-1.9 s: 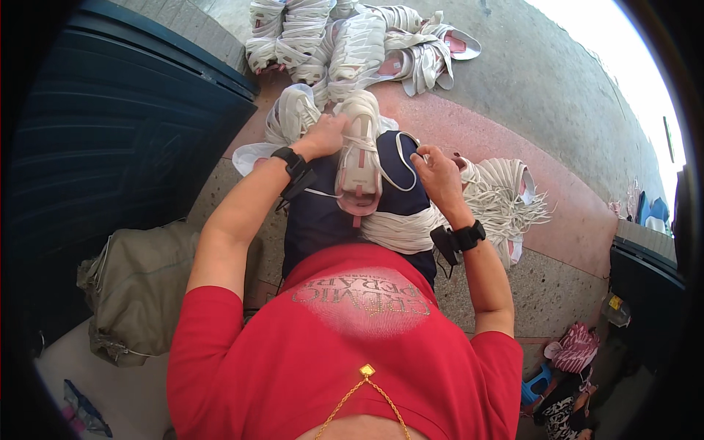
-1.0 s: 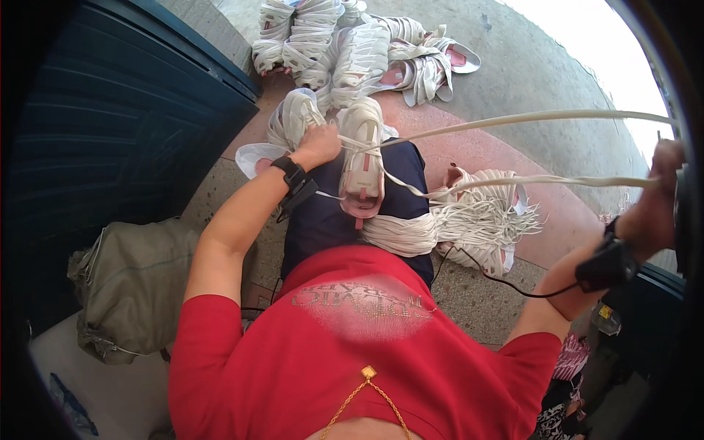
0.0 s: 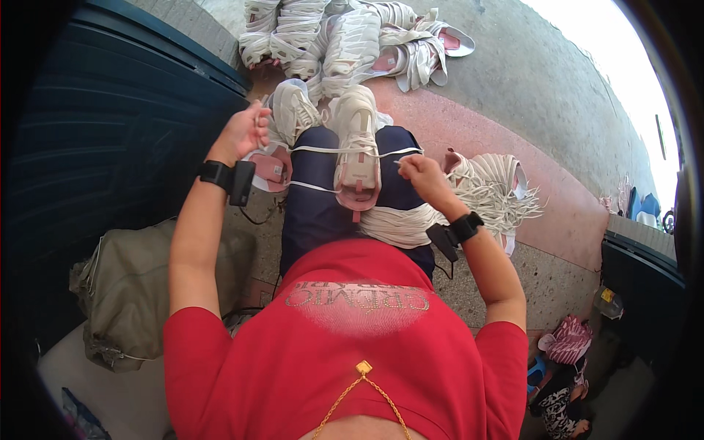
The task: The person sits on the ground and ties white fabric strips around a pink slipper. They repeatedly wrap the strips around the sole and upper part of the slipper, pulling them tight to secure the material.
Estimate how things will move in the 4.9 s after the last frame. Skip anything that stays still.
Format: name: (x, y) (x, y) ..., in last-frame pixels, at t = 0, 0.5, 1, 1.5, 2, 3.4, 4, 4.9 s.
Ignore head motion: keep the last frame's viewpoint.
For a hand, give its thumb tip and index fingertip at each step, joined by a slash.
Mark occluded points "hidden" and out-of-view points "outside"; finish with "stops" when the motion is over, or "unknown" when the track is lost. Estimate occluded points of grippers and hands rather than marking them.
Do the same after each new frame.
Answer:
white flat shoelace: (359, 150) (356, 143) (355, 143) (357, 141) (378, 138) (363, 147) (355, 139) (366, 142)
left hand: (257, 103)/(265, 112) (337, 150)/(338, 151) (336, 149)/(333, 150) (346, 162)/(340, 152) (367, 145)/(364, 141) (341, 143)/(346, 126) (335, 141)/(335, 121) (334, 94)/(341, 104)
right hand: (408, 160)/(404, 162) (383, 154)/(383, 152) (378, 154)/(380, 152) (374, 162)/(380, 159) (377, 162)/(373, 156) (390, 173)/(398, 181) (348, 155)/(351, 156) unknown

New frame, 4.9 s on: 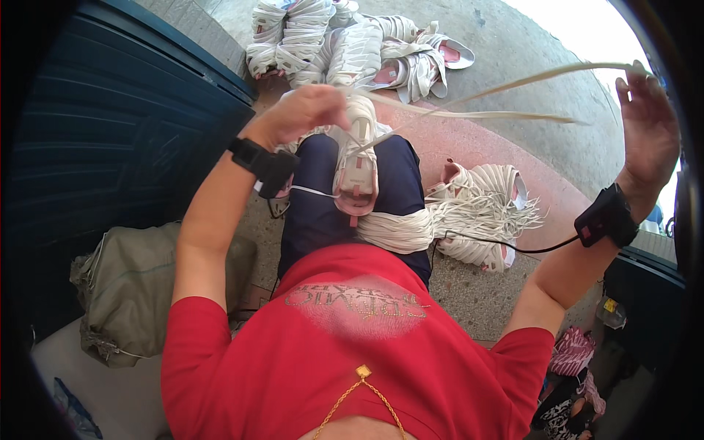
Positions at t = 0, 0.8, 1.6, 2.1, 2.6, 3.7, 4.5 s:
left hand: (335, 99)/(341, 110) (314, 143)/(319, 148) (333, 153)/(329, 154) (343, 159)/(337, 155) (344, 169)/(346, 162) (349, 163)/(346, 162) (350, 163)/(353, 148)

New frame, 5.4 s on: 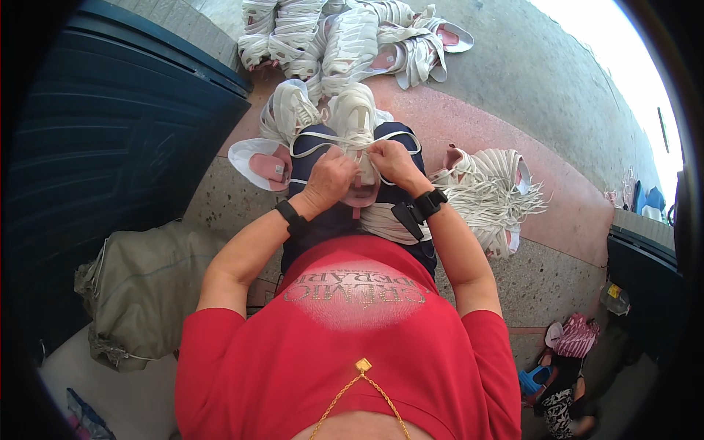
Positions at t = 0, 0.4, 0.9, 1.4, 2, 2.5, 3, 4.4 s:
white flat shoelace: (357, 143) (357, 135) (354, 135) (346, 142) (339, 147) (345, 142) (357, 146) (355, 150)
left hand: (356, 172)/(355, 167) (355, 172)/(355, 169) (345, 154)/(354, 138) (274, 139)/(272, 137) (129, 142)/(134, 136) (311, 133)/(314, 116) (322, 128)/(317, 129) (331, 155)/(327, 156)
right hand: (372, 155)/(370, 154) (370, 153)/(366, 153) (362, 149)/(363, 141) (385, 134)/(377, 126) (380, 155)/(379, 151) (367, 166)/(374, 166) (400, 168)/(397, 177) (387, 162)/(387, 162)

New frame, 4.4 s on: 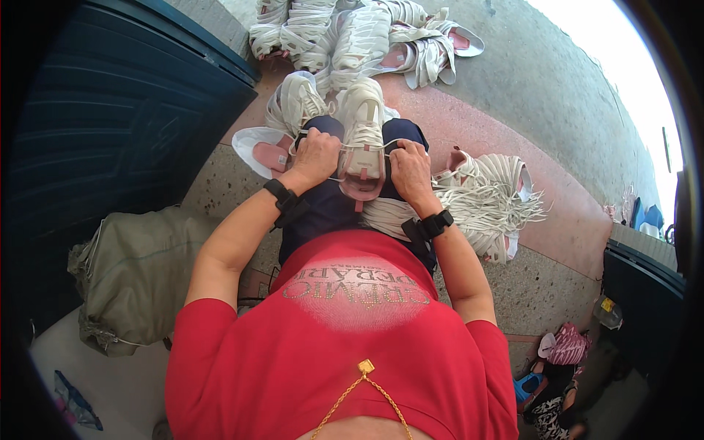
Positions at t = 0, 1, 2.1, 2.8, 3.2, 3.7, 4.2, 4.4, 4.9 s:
white flat shoelace: (362, 143) (364, 140) (369, 137) (397, 144) (365, 133) (367, 133) (372, 145) (390, 140) (361, 147)
left hand: (337, 147)/(332, 147) (349, 157)/(343, 151) (391, 120)/(380, 105) (394, 135)/(388, 116) (338, 143)/(345, 137) (335, 143)/(332, 140) (356, 137)/(356, 131) (385, 160)/(399, 150) (240, 76)/(243, 78)
right hand: (393, 157)/(393, 158) (383, 161)/(390, 161) (384, 149)/(381, 144) (526, 105)/(521, 90) (387, 136)/(382, 138) (352, 155)/(359, 152) (611, 100)/(611, 132) (550, 47)/(544, 69) (472, 123)/(465, 133)

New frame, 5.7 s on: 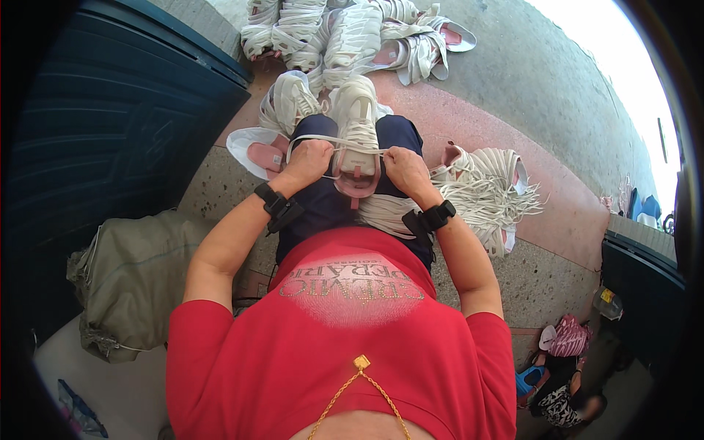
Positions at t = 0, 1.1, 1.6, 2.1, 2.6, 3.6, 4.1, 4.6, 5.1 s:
left hand: (332, 148)/(327, 153) (335, 136)/(337, 118) (338, 134)/(339, 118) (339, 135)/(338, 118) (362, 139)/(365, 127) (332, 152)/(332, 156) (331, 155)/(329, 156) (340, 163)/(336, 157) (365, 125)/(360, 121)
right hand: (386, 154)/(390, 158) (383, 159)/(380, 153) (504, 93)/(493, 85) (345, 159)/(351, 158) (440, 112)/(418, 111) (394, 161)/(393, 164) (379, 162)/(382, 159) (378, 164)/(381, 161) (373, 130)/(376, 123)

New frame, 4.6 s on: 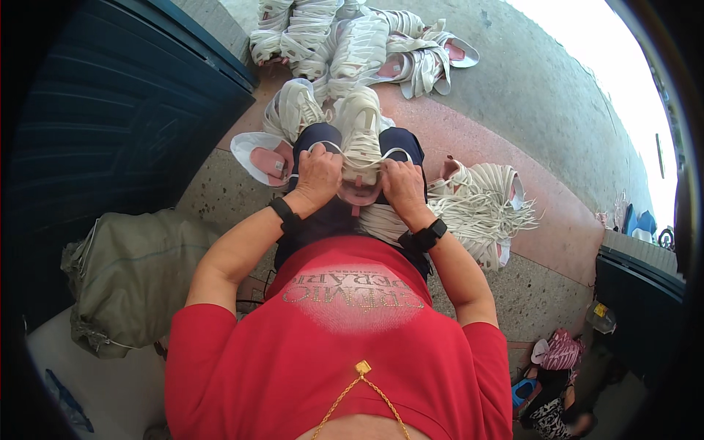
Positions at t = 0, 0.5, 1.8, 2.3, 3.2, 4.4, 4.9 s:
white flat shoelace: (361, 154) (365, 143) (347, 151) (347, 151) hidden hidden hidden
white and pink shoe upper: (262, 157) (262, 157) (284, 129) (341, 116) (373, 139) (356, 141) (356, 146)
left hand: (342, 171)/(339, 165) (370, 136)/(365, 132) (253, 115)/(243, 76) (338, 120)/(336, 73) (325, 200)/(335, 161) (355, 208)/(368, 191) (343, 179)/(336, 164)
right hand: (380, 174)/(383, 172) (377, 140)/(381, 135) (376, 228)/(379, 229) (310, 177)/(319, 169) (401, 149)/(393, 153) (376, 179)/(389, 162) (366, 186)/(378, 161)

